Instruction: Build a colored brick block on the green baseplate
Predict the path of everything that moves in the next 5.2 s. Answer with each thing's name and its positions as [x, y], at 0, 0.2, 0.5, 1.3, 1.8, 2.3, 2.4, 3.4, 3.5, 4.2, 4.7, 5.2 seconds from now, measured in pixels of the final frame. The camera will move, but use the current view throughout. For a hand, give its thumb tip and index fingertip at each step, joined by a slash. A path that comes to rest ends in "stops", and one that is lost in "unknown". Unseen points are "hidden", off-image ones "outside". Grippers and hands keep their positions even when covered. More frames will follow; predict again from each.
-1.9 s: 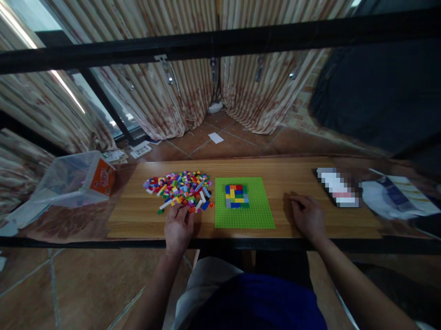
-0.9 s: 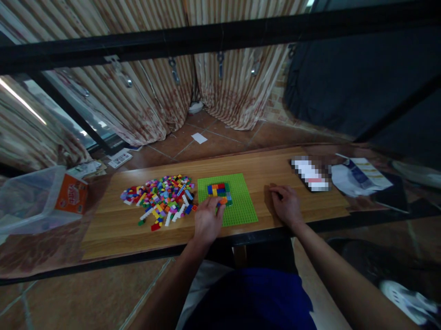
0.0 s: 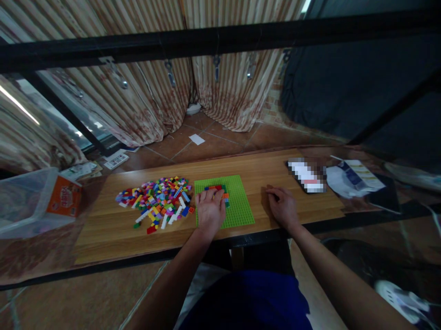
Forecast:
left hand: [223, 200]/[225, 193] [226, 206]/[228, 196] [227, 207]/[227, 196] [228, 206]/[227, 195] [224, 216]/[222, 201] [160, 242]/[160, 233] [148, 244]/[148, 239] [172, 225]/[172, 216] [182, 221]/[181, 214] [180, 220]/[180, 214] [213, 197]/[213, 193] [216, 195]/[216, 194]

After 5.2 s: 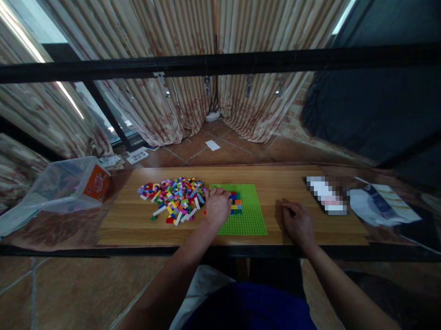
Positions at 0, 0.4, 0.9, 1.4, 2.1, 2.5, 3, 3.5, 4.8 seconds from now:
left hand: [230, 200]/[230, 199] [230, 199]/[230, 200] [229, 208]/[229, 198] [231, 199]/[234, 200] [230, 200]/[234, 197] [235, 213]/[236, 202] [237, 213]/[237, 200] [240, 214]/[238, 207] [191, 248]/[197, 234]
right hand: [285, 208]/[281, 207] [285, 208]/[281, 207] [286, 208]/[281, 207] [285, 208]/[281, 206] [286, 207]/[281, 207] [285, 207]/[281, 207] [285, 208]/[281, 207] [285, 208]/[282, 208] [261, 208]/[258, 206]

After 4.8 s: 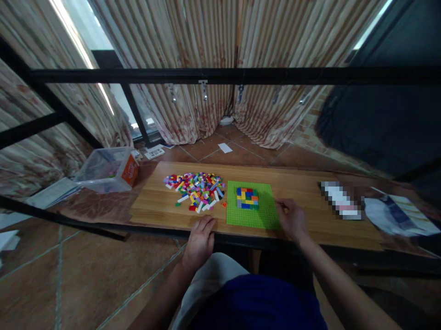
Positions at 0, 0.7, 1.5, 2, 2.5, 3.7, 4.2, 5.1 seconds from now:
lime green brick: hidden hidden hidden [221, 221] [232, 233] [257, 211] [254, 198] [251, 195]
left hand: [211, 233]/[217, 221] [185, 208]/[188, 199] [188, 181]/[192, 177] [224, 219]/[226, 226] [232, 229]/[227, 241] [220, 207]/[221, 202] stops
right hand: [278, 204]/[274, 202] [214, 204]/[209, 206] [229, 214]/[223, 215] [219, 224]/[213, 220] [226, 234]/[227, 233] [258, 214]/[258, 211] [255, 200]/[251, 195] [251, 198]/[249, 194]

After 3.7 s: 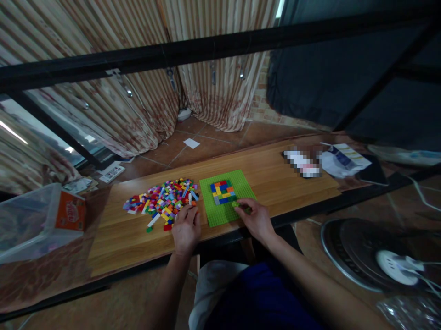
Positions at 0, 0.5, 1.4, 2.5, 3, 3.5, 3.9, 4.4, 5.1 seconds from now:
lime green brick: [235, 204] [228, 192] [225, 189] hidden hidden hidden hidden [234, 190] hidden
right hand: [236, 207]/[236, 204] [230, 193]/[225, 190] [226, 192]/[223, 188] [225, 192]/[220, 192] [225, 192]/[221, 191] [224, 193]/[220, 190] [225, 192]/[221, 191] [236, 194]/[234, 191] [227, 191]/[221, 189]

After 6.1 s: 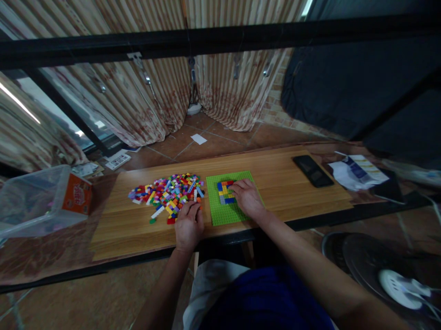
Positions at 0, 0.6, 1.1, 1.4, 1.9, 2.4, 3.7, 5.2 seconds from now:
left hand: [200, 210]/[201, 205] [200, 210]/[201, 205] [200, 210]/[201, 205] [200, 210]/[201, 204] [199, 211]/[202, 205] [190, 219]/[195, 212] [134, 200]/[133, 198] [144, 213]/[153, 214]
right hand: [233, 192]/[227, 191] [243, 186]/[243, 181] [231, 184]/[241, 176] [231, 186]/[240, 178] [234, 183]/[241, 177] [233, 187]/[239, 179] [255, 192]/[253, 189] [222, 203]/[217, 195]

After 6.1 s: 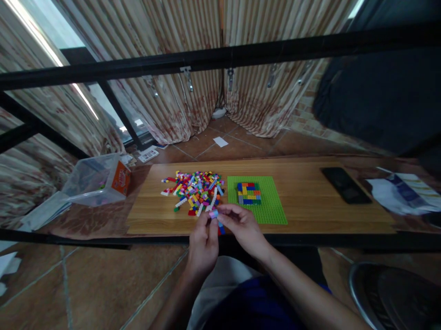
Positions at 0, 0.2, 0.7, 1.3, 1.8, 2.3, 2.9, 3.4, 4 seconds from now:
small pink brick: [212, 214] [213, 214] [241, 207] [254, 196] [240, 191] [241, 192] [240, 190] [239, 190] hidden
cluster of blue and lavender bricks: [219, 223] [219, 228] [174, 209] hidden hidden hidden hidden hidden hidden
left hand: [217, 219]/[220, 216] [217, 219]/[219, 220] [171, 201]/[174, 206] [175, 194]/[172, 194] stops
right hand: [217, 217]/[217, 211] [217, 220]/[215, 217] [238, 211]/[237, 207] [254, 198]/[250, 194] [240, 194]/[239, 191] [244, 190]/[243, 186] [241, 187]/[247, 180] [239, 188]/[246, 179] [228, 187]/[223, 183]

